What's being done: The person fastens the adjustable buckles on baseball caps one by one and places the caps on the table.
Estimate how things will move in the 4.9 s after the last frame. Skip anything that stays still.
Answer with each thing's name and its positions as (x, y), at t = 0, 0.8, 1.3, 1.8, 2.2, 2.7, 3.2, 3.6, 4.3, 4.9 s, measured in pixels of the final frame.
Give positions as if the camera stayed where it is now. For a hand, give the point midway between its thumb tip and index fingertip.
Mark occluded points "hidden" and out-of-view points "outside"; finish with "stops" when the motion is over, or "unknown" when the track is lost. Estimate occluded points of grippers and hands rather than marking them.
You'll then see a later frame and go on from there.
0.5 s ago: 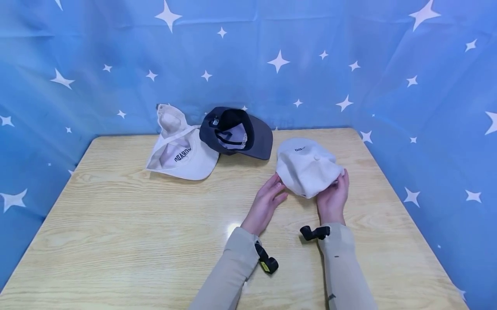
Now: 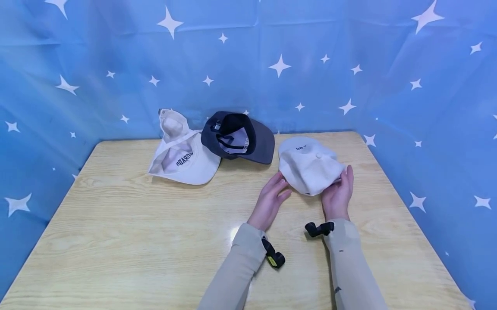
dark navy baseball cap: (237, 137) (237, 137) (237, 137) (237, 137) (237, 137) (237, 137) (237, 137) (237, 137) (241, 140) (233, 146)
left hand: (289, 176) (291, 176) (288, 175) (270, 178) (246, 178) (225, 173) (220, 169) (223, 167) (225, 167) (232, 173)
right hand: (353, 167) (347, 163) (352, 174) (351, 194) (318, 201) (284, 186) (269, 167) (270, 161) (268, 166) (264, 169)

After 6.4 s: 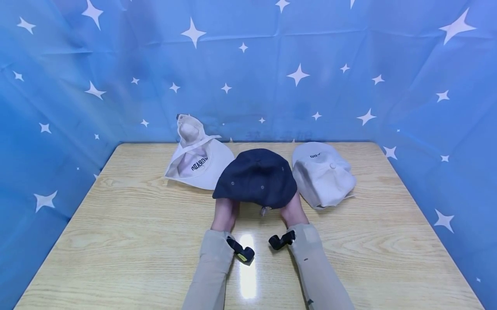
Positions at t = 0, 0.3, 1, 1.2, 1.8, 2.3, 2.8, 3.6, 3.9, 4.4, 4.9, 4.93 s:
dark navy baseball cap: (255, 177) (257, 170) (257, 164) (257, 164) (259, 165) (260, 163) stops
left hand: (237, 180) (239, 178) (232, 176) (233, 175) (236, 179) (234, 176) (239, 175) (262, 186) (264, 187) (265, 189) stops

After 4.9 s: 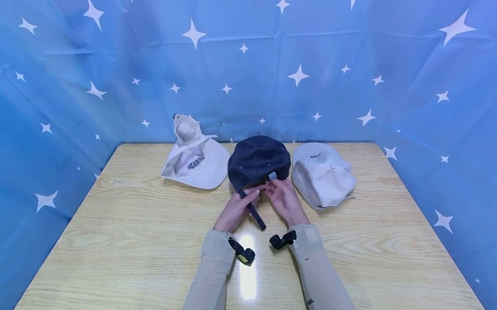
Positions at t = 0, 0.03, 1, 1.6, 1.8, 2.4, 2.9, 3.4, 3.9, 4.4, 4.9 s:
dark navy baseball cap: (259, 161) (259, 161) (260, 160) (255, 161) (254, 161) (254, 161) (255, 161) (252, 161) (249, 162) stops
left hand: (268, 191) (268, 191) (270, 198) (262, 189) (259, 189) (264, 193) (278, 213) (267, 200) (258, 191) stops
right hand: (279, 180) (279, 180) (284, 178) (280, 178) (279, 181) (279, 183) (280, 181) (280, 183) (272, 186) (270, 185) (268, 185)

